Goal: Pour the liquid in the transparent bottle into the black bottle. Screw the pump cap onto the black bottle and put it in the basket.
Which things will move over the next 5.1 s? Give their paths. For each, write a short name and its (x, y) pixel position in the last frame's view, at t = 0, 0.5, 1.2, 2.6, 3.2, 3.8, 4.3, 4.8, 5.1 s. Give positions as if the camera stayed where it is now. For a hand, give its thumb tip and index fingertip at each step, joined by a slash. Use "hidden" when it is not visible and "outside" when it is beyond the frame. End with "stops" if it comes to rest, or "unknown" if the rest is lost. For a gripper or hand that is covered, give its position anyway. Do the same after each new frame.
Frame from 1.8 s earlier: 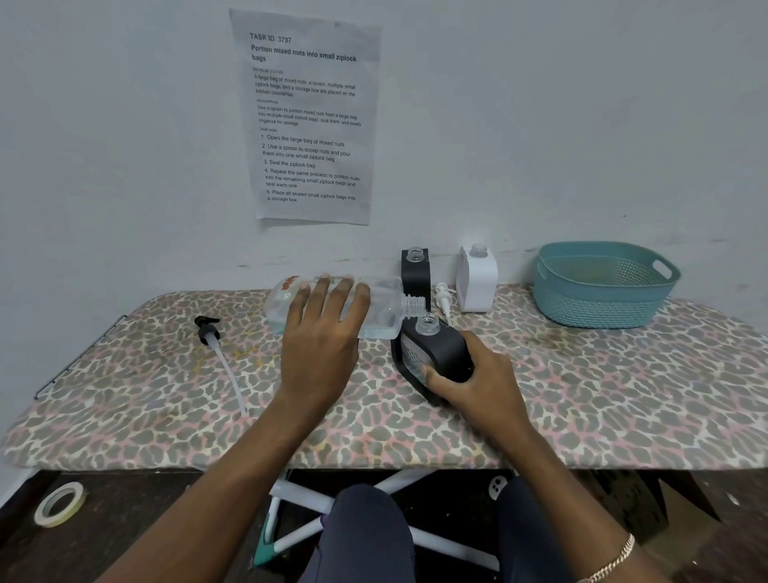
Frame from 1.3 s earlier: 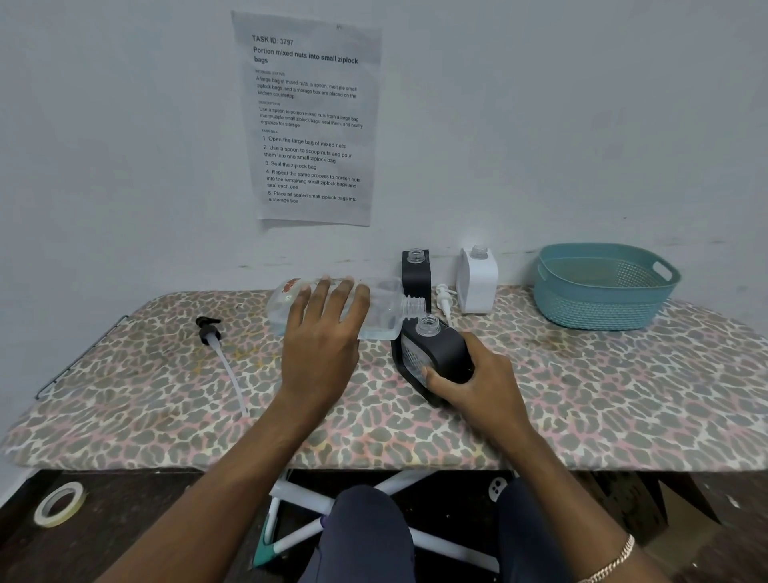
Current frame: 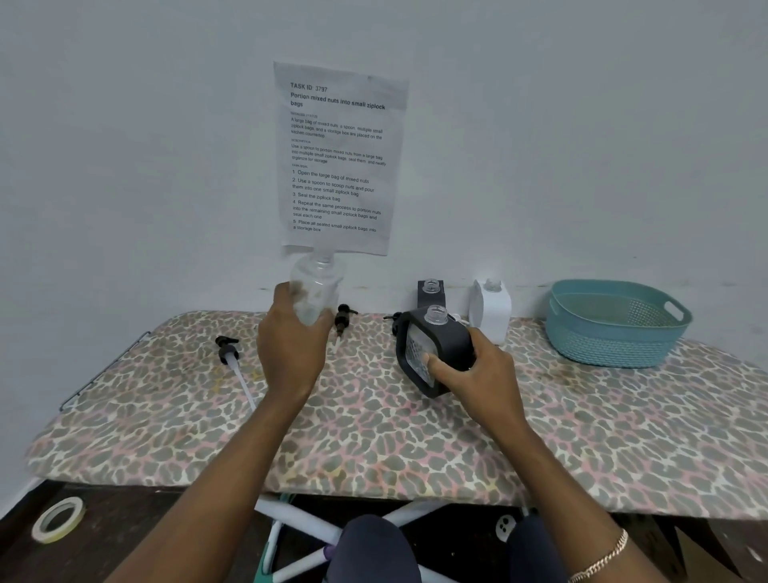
transparent plastic bottle: (312, 301) (293, 322) (293, 334) stops
black square dispenser bottle: (433, 351) (420, 347) (420, 355) (386, 387) (381, 390) (382, 390) (401, 393) (409, 391) (408, 384)
black pump cap: (343, 320) (343, 320) (343, 320) (343, 320) (337, 319) (351, 247) (413, 270) (420, 281) (410, 321)
left hand: (329, 305)/(300, 286) (314, 319)/(284, 310) (316, 333)/(279, 327) (376, 398)/(362, 365) (372, 400)/(357, 377) (374, 400)/(356, 376) (394, 407)/(375, 376) (403, 403)/(383, 372) (402, 395)/(382, 364)
right hand: (428, 355)/(444, 333) (412, 351)/(428, 329) (413, 362)/(430, 339) (357, 289)/(367, 300) (333, 316)/(345, 314) (342, 247)/(361, 247) (414, 272)/(417, 268) (421, 287)/(422, 278) (409, 329)/(411, 317)

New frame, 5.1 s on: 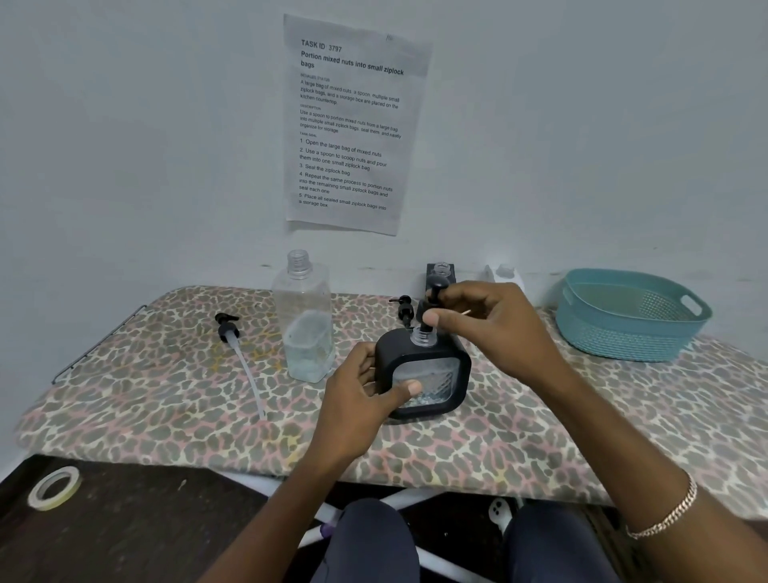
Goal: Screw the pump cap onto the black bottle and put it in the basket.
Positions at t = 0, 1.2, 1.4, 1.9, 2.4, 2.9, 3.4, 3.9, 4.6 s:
black square dispenser bottle: (422, 373) (433, 363) (434, 363) (435, 366) (438, 370) (437, 370) (443, 372) (443, 378) (448, 372)
black pump cap: (431, 308) (444, 306) (442, 305) (444, 309) (452, 313) (449, 314) (453, 315) (456, 320) (463, 316)
left hand: (416, 384)/(395, 351) (428, 372)/(405, 338) (429, 371)/(406, 338) (430, 375)/(408, 341) (434, 380)/(412, 346) (436, 378)/(414, 346) (434, 380)/(416, 345) (428, 387)/(414, 348) (443, 383)/(419, 342)
right hand: (429, 316)/(431, 304) (428, 330)/(434, 296) (443, 323)/(434, 295) (432, 327)/(429, 299) (430, 337)/(434, 306) (441, 333)/(439, 307) (449, 331)/(432, 309) (450, 340)/(430, 314) (452, 341)/(450, 311)

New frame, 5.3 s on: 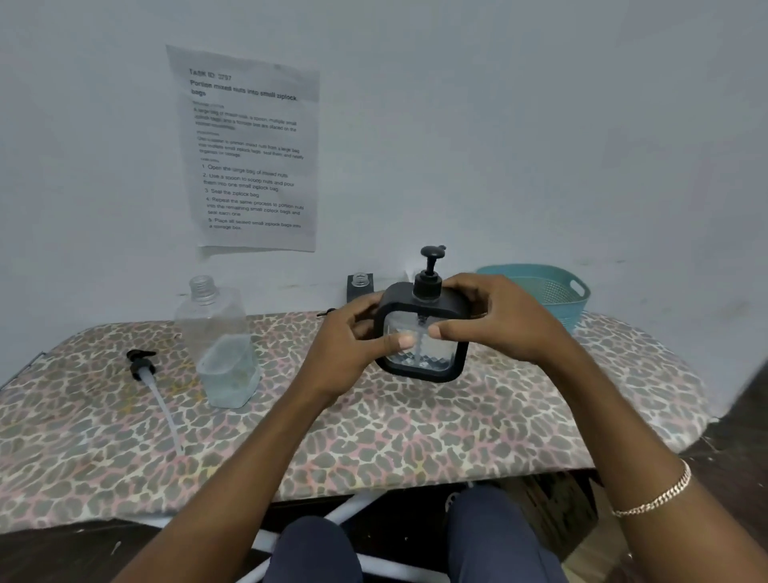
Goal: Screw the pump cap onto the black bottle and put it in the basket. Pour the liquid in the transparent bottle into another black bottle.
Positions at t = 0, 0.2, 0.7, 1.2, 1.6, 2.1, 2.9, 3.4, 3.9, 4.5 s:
black square dispenser bottle: (422, 333) (462, 296) (545, 233) (544, 272) (542, 288) (538, 296) (539, 302) (541, 301) (543, 297) (558, 291)
black pump cap: (428, 275) (480, 235) (571, 179) (560, 229) (555, 249) (550, 258) (552, 271) (554, 270) (558, 265) (563, 263)
left hand: (409, 340)/(399, 294) (456, 295)/(435, 254) (544, 225)/(509, 216) (535, 262)/(528, 266) (545, 262)/(534, 276) (541, 274)/(544, 282) (542, 286)/(544, 290) (550, 284)/(545, 293) (537, 260)/(518, 268) (464, 250)/(440, 225)
right hand: (432, 329)/(429, 300) (477, 289)/(483, 273) (562, 220)/(572, 212) (553, 259)/(568, 249) (550, 276)/(567, 266) (545, 286)/(562, 275) (545, 289)/(568, 287) (545, 291)/(560, 287) (556, 269)/(579, 253) (486, 246)/(517, 220)

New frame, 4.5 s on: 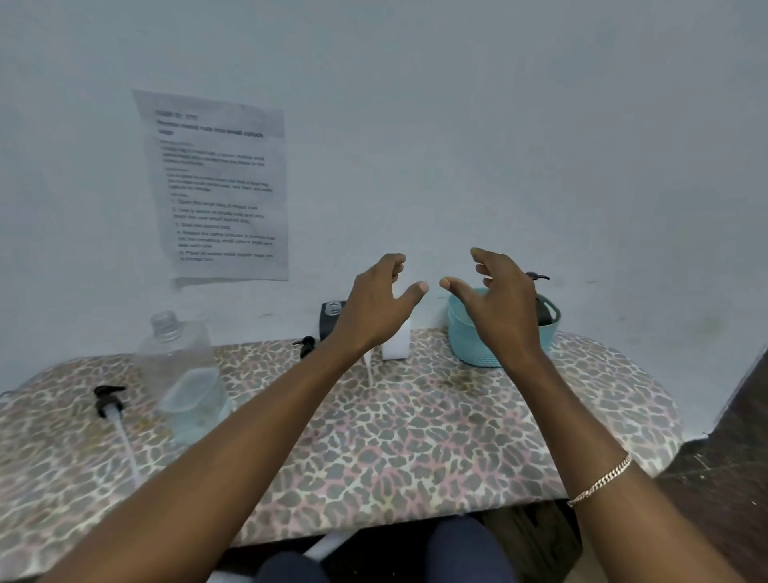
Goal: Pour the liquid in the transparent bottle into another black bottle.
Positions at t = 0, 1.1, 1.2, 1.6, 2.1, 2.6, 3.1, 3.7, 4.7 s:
transparent plastic bottle: (184, 380) (184, 380) (185, 377) (199, 371) (232, 352) (237, 346) (236, 357) (263, 388) (254, 381)
black square dispenser bottle: (332, 321) (332, 321) (332, 321) (332, 321) (332, 321) (335, 330) (321, 351) (339, 401) (338, 415)
left hand: (424, 280)/(401, 255) (205, 383)/(142, 372) (210, 381)/(163, 367) (215, 372)/(190, 364) (249, 354)/(224, 343) (251, 348)/(226, 338) (246, 372)/(216, 352) (256, 419)/(232, 370) (233, 414)/(243, 358)
right hand: (444, 275)/(475, 248) (205, 395)/(232, 350) (212, 393)/(230, 351) (234, 382)/(229, 354) (324, 329)/(345, 315) (315, 336)/(342, 334) (312, 358)/(330, 340) (333, 402)/(349, 380) (331, 422)/(348, 397)

